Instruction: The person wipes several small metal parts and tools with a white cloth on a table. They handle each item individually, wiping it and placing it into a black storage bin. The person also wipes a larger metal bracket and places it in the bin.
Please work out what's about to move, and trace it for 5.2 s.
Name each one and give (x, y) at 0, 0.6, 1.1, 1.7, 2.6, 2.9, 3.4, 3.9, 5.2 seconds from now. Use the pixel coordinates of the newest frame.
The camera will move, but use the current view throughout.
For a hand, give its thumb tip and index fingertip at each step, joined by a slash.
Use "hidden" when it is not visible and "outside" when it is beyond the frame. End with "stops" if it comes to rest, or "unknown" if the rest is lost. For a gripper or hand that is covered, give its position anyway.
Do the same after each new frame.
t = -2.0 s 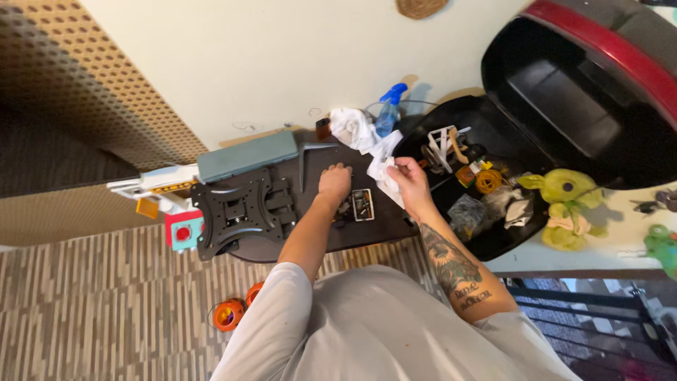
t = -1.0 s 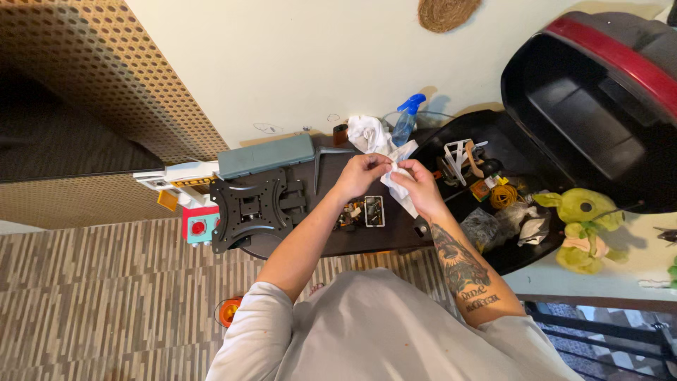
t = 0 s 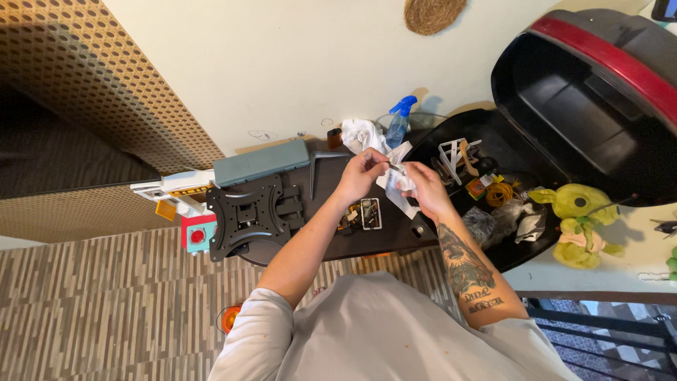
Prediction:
small white wiping cloth: (397, 181) (399, 180) (402, 180) (401, 184) (398, 186) (403, 172) (418, 175) (481, 197) hidden
small thin metal part: (392, 166) (386, 174) (388, 173) (390, 174) (389, 169) (384, 172) (398, 174) (459, 177) hidden
left hand: (387, 166)/(386, 163) (383, 166)/(385, 176) (389, 172)/(383, 179) (391, 177)/(391, 179) (381, 168)/(383, 164) (380, 166)/(387, 164) (402, 178)/(404, 167) (461, 187)/(461, 173) (460, 195)/(455, 178)
right hand: (409, 167)/(400, 168) (395, 178)/(395, 171) (395, 177)/(394, 173) (398, 171)/(396, 174) (407, 168)/(399, 172) (423, 161)/(408, 159) (423, 170)/(418, 164) (467, 187)/(466, 181) (459, 212)/(466, 201)

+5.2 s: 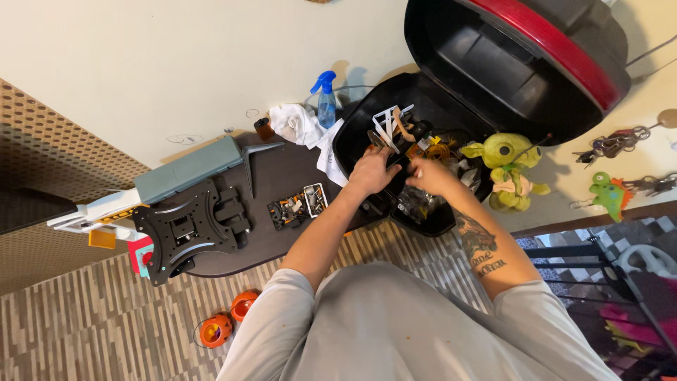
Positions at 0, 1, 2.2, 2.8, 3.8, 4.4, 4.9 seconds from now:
left hand: (400, 167)/(393, 151) (292, 196)/(289, 189) (243, 175)/(255, 159) (208, 183)/(247, 152) stops
right hand: (407, 184)/(412, 171) (318, 189)/(308, 181) (334, 162)/(330, 153) (375, 143)/(355, 134) stops

